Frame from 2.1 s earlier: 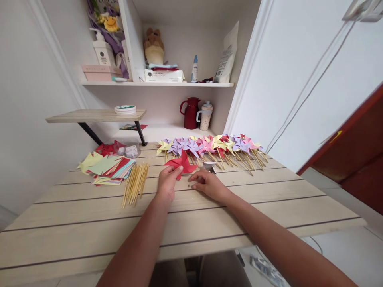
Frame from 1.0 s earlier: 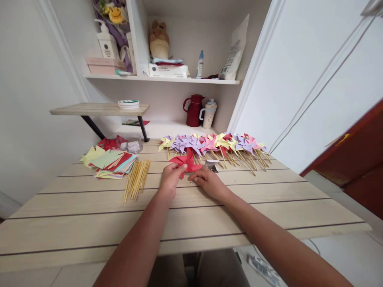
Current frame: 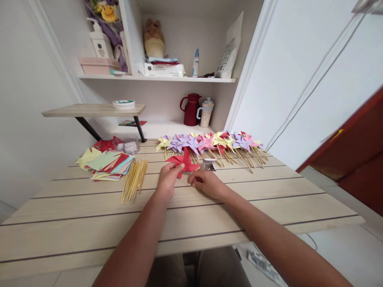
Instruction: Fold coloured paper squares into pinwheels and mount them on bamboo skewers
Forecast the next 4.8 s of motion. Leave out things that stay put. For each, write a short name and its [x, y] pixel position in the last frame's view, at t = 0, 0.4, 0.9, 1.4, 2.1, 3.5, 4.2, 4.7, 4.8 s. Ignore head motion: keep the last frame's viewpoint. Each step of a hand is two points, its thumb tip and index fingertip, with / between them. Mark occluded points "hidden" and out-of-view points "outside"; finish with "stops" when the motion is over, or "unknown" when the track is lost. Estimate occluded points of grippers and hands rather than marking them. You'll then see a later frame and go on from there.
right hand: [196, 184]/[190, 185] [195, 185]/[192, 185] [194, 185]/[190, 185] [191, 185]/[189, 183] [190, 184]/[187, 182] [191, 183]/[188, 182] [192, 181]/[189, 183] [195, 167]/[195, 172] [196, 166]/[195, 168]

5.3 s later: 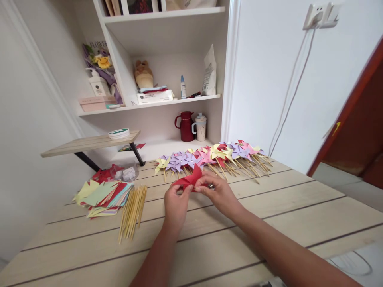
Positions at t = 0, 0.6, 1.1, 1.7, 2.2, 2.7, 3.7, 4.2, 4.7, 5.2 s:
right hand: [196, 187]/[197, 191] [197, 186]/[199, 190] [197, 186]/[198, 190] [197, 187]/[197, 190] [198, 186]/[199, 187] [198, 186]/[200, 189] [202, 180]/[201, 184] [198, 185]/[199, 189] stops

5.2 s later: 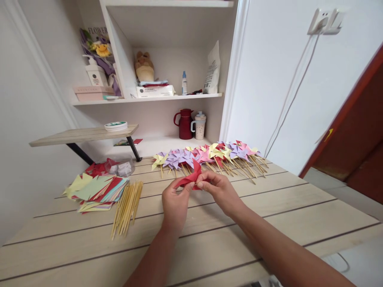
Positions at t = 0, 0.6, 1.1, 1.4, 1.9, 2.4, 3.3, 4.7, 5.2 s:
red paper pinwheel: [193, 177] [193, 177] [195, 178] [195, 179] [195, 179] [195, 177] [194, 184] [198, 184] [211, 173]
left hand: [192, 182]/[192, 177] [194, 182]/[192, 178] [191, 183]/[190, 181] [192, 183]/[192, 183] [192, 183]/[189, 180] [194, 182]/[193, 178] [186, 185]/[191, 182] [188, 187]/[191, 180] [183, 184]/[179, 173]
right hand: [197, 184]/[198, 186] [198, 181]/[200, 182] [196, 182]/[194, 178] [197, 181]/[195, 179] [197, 180]/[198, 181] [197, 178]/[198, 180] [196, 185]/[200, 172] [199, 183]/[199, 184] [208, 174]/[210, 173]

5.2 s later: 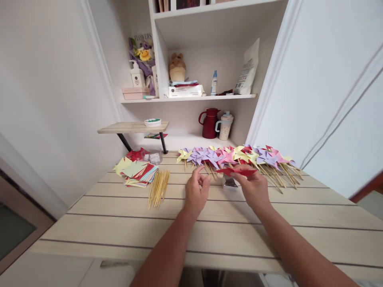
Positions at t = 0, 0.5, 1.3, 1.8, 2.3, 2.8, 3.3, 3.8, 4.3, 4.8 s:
red paper pinwheel: [236, 171] [234, 173] [234, 173] [236, 170] [233, 171] [229, 170] [229, 170] [232, 167] [240, 168] [230, 184]
bamboo skewer: hidden hidden hidden [187, 176] [204, 183] [212, 190] [211, 184] [211, 185] [214, 175] [218, 177]
left hand: [207, 177]/[204, 167] [188, 182]/[190, 180] [186, 180]/[182, 173] [186, 182]/[185, 180] [196, 183]/[194, 180] [207, 189]/[206, 191] [208, 185]/[207, 186] [209, 185]/[212, 179] [207, 178]/[210, 181] [220, 176]/[217, 178]
right hand: [232, 172]/[234, 172] [232, 174]/[233, 174] [230, 174]/[232, 173] [232, 171]/[234, 171] [231, 172]/[232, 171] [229, 172]/[227, 172] [229, 173]/[228, 174] [231, 170]/[230, 171] [237, 171]/[234, 171] [231, 181]/[231, 183]

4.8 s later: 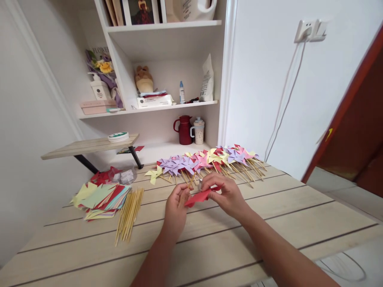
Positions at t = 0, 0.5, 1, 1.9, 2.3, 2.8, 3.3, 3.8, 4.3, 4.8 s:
bamboo skewer: [191, 189] [195, 186] [196, 186] stops
left hand: [191, 188]/[191, 190] [193, 192]/[196, 192] [190, 195]/[195, 190] [189, 195]/[197, 193] [188, 196]/[197, 192] stops
right hand: [202, 191]/[202, 194] [206, 187]/[205, 189] [205, 188]/[203, 189] [205, 187]/[205, 189] [204, 188]/[204, 189] [204, 188]/[204, 189] [204, 188]/[204, 190] [205, 187]/[204, 190] [205, 186]/[206, 189] [205, 188]/[208, 177]

